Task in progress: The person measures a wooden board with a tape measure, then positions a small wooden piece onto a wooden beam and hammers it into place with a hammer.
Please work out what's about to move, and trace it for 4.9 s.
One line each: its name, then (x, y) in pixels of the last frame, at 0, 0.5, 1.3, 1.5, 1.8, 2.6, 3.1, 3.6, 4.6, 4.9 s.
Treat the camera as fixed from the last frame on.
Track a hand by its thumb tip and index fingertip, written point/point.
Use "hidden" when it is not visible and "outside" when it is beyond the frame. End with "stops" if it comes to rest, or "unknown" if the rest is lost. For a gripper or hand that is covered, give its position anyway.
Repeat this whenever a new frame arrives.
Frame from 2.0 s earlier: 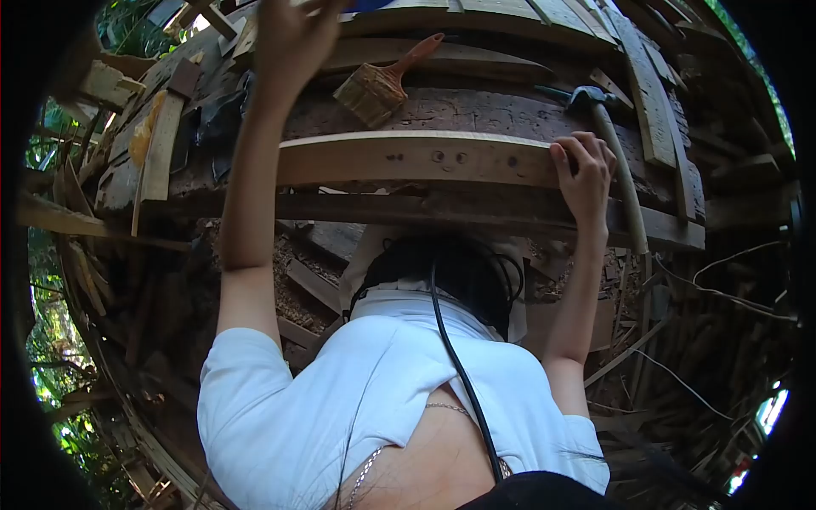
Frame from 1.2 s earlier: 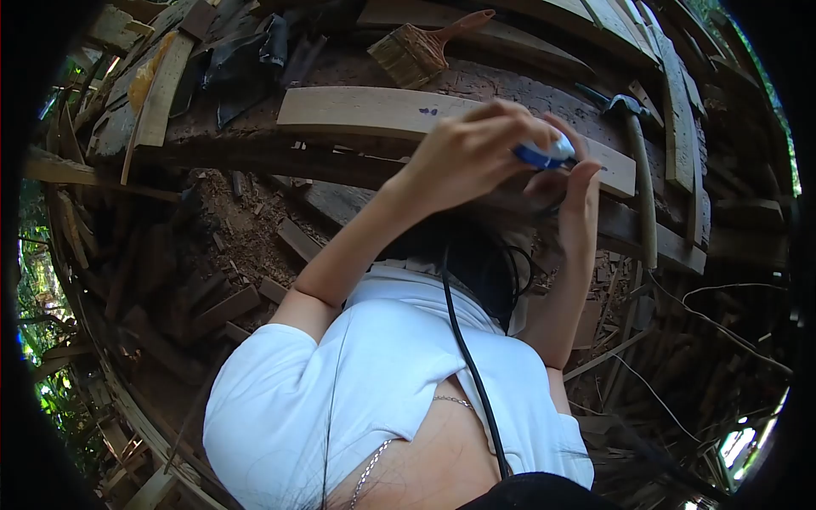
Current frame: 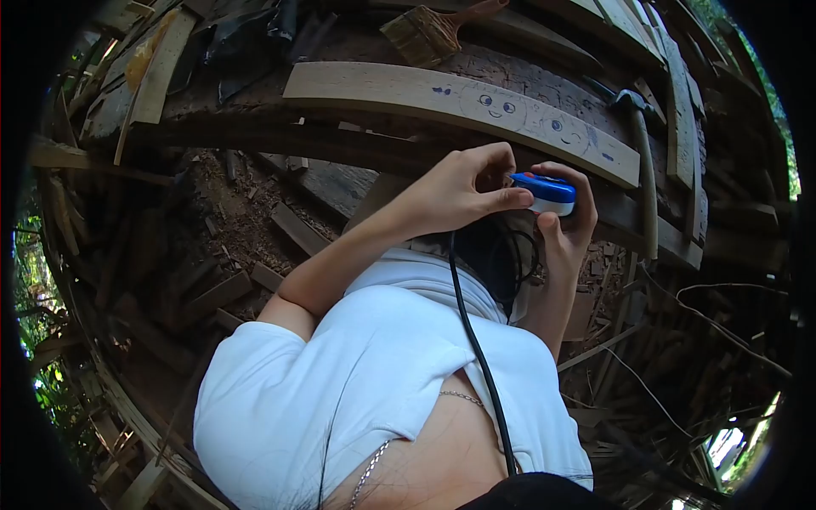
blue and white tape measure: (544, 194) (607, 163) (667, 180) (665, 179) (666, 181) (665, 179) (665, 179) (664, 178) (658, 183) (659, 185)
left hand: (533, 208)/(508, 187) (382, 77)/(376, 84) (292, 73)/(287, 89) (291, 73)/(287, 90) (290, 72)/(287, 90) (292, 71)/(287, 90) (291, 71)/(287, 91) (291, 71)/(287, 91) (286, 81)/(286, 96) (289, 78)/(287, 76)
right hand: (535, 221)/(544, 167) (594, 159)/(620, 155) (658, 164)/(679, 181) (657, 165)/(677, 177) (660, 166)/(678, 179) (656, 167)/(677, 177) stops

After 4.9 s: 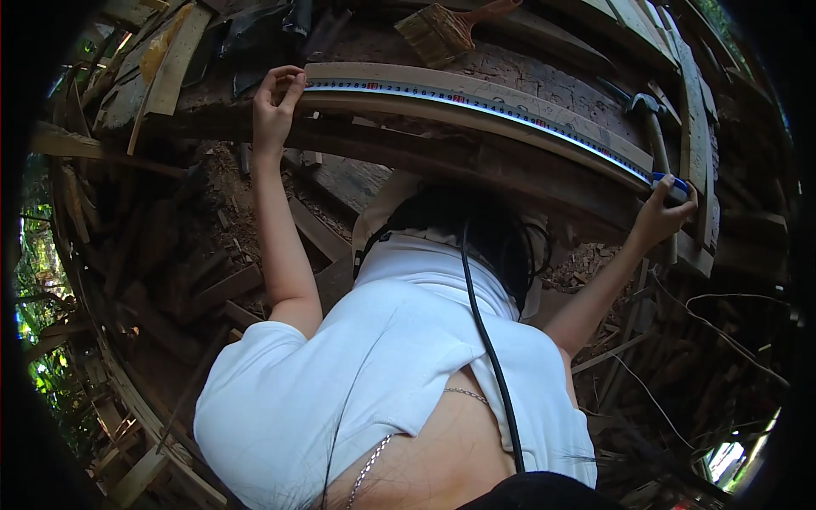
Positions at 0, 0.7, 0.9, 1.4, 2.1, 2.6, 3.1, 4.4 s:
left hand: (303, 73)/(302, 71) (314, 101)/(305, 79) (314, 100)/(305, 80) (309, 97)/(303, 75) (300, 83)/(305, 76) stops

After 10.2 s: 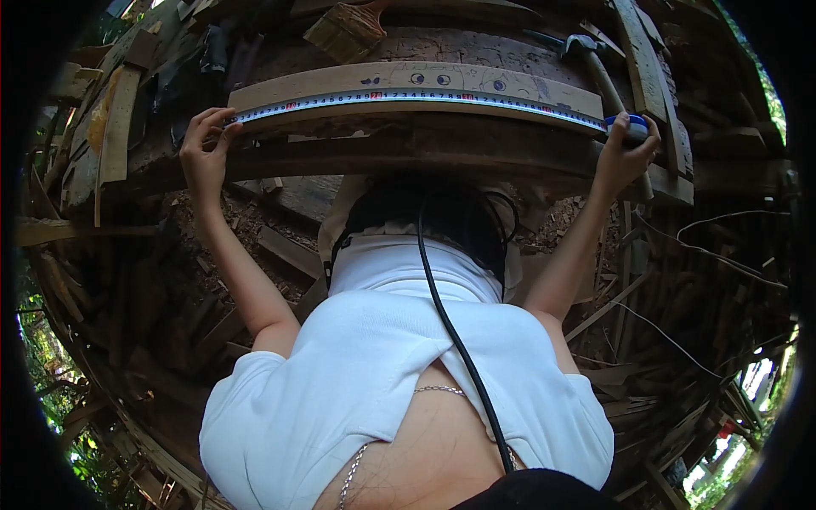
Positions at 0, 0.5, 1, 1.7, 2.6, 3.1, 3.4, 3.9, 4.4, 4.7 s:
blue and white tape measure: (627, 127) (627, 127) (629, 128) (524, 122) (490, 147) (482, 142) stops
left hand: (239, 121)/(231, 108) (239, 121)/(230, 109) (236, 122)/(227, 112) (448, 31)/(446, 31) (472, 61)/(469, 54) (480, 71)/(472, 59) (481, 73)/(471, 64) stops
right hand: (622, 114)/(644, 120) (621, 114)/(643, 120) (623, 113)/(645, 119) (507, 120)/(556, 119) (459, 143)/(504, 150) (452, 141)/(493, 145) (451, 141)/(491, 138) stops

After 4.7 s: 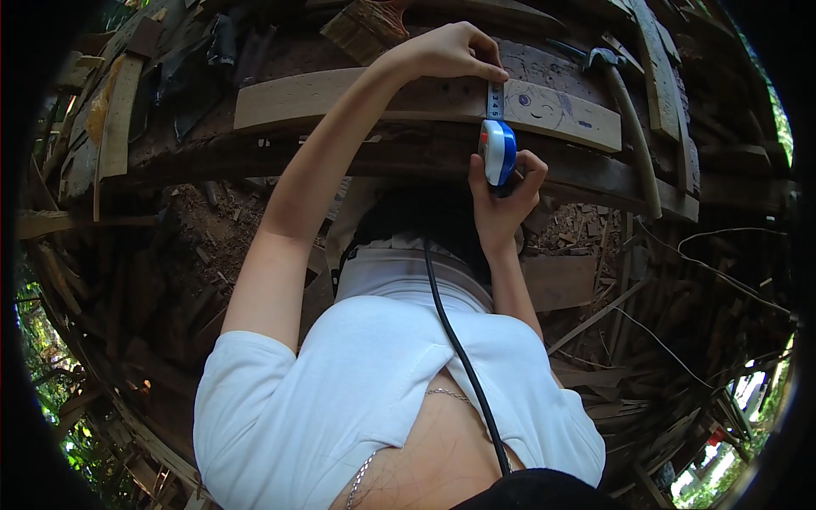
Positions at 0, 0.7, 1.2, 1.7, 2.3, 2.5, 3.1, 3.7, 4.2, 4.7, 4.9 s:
blue and white tape measure: (498, 153) (505, 152) (553, 72) (537, 37) stops
wooden board with drawn faces: (432, 98) (432, 98) (429, 100) (442, 102) (456, 90) (455, 96) (449, 63) stops
small tapered wooden piece: (624, 51) (624, 51) (624, 51) (624, 51) (617, 47) (623, 41) (589, 124) (585, 145) stops
claw hammer with wooden handle: (631, 115) (631, 115) (631, 115) (631, 115) (631, 115) (631, 115) (631, 115) (631, 115) (629, 108) (651, 183) (644, 197)
left hand: (505, 84)/(491, 73) (506, 82)/(492, 74) (492, 54)/(483, 61) (498, 59)/(484, 63) (510, 112)/(502, 63) (488, 117)/(479, 61) (537, 108)/(526, 63) (570, 156)/(569, 124) (579, 159)/(574, 127) (573, 160)/(573, 127) (572, 160)/(573, 128)
right hand: (469, 158)/(512, 156) (483, 157)/(520, 130) (550, 66)/(564, 55) (632, 53)/(640, 48) (633, 63)/(625, 47) (638, 58)/(634, 42) (608, 150)/(608, 117) (638, 135)/(647, 118) (623, 101)/(635, 106) (652, 168)/(637, 182) (630, 197)/(612, 207)

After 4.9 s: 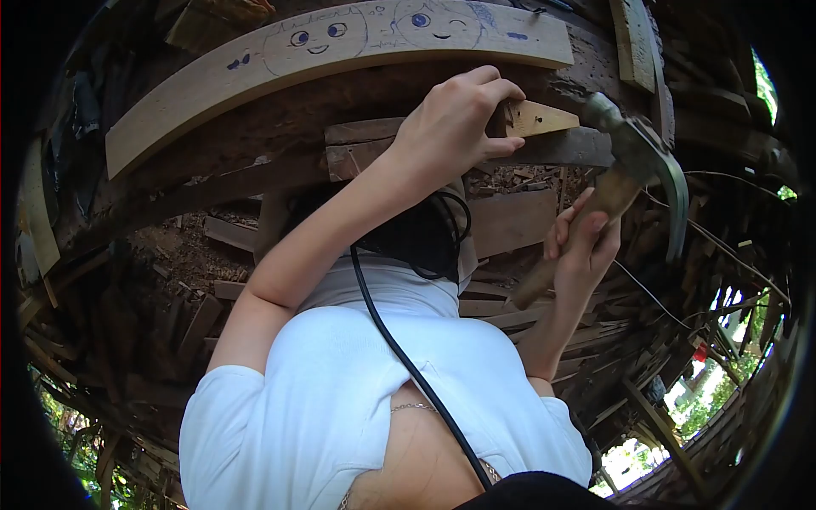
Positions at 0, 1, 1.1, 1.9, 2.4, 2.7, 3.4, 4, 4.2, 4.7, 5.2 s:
small tapered wooden piece: (537, 119) (548, 128) (563, 155) (578, 140) (583, 129) (579, 128) (584, 137) (578, 124) (576, 125) (579, 141) (568, 133)
claw hammer with wooden handle: (615, 191) (605, 216) (618, 235) (621, 240) (626, 227) (628, 241) (625, 250) (610, 260) (605, 265) (611, 258) (603, 212)
left hand: (516, 141)/(518, 97) (526, 149)/(531, 107) (535, 167)/(545, 128) (560, 159)/(560, 119) (581, 129)/(564, 105) (588, 132)/(570, 109) (578, 151)/(582, 121) (569, 136)/(571, 113) (570, 139)/(573, 116) (565, 151)/(587, 139) (555, 148)/(575, 118)
right hand: (596, 203)/(571, 203) (592, 226)/(574, 207) (610, 243)/(600, 212) (616, 229)/(611, 222) (622, 220)/(614, 217) (635, 240)/(620, 229) (637, 250)/(621, 239) (638, 257)/(619, 254) (643, 260)/(629, 254) (636, 257)/(620, 247) (607, 198)/(611, 184)

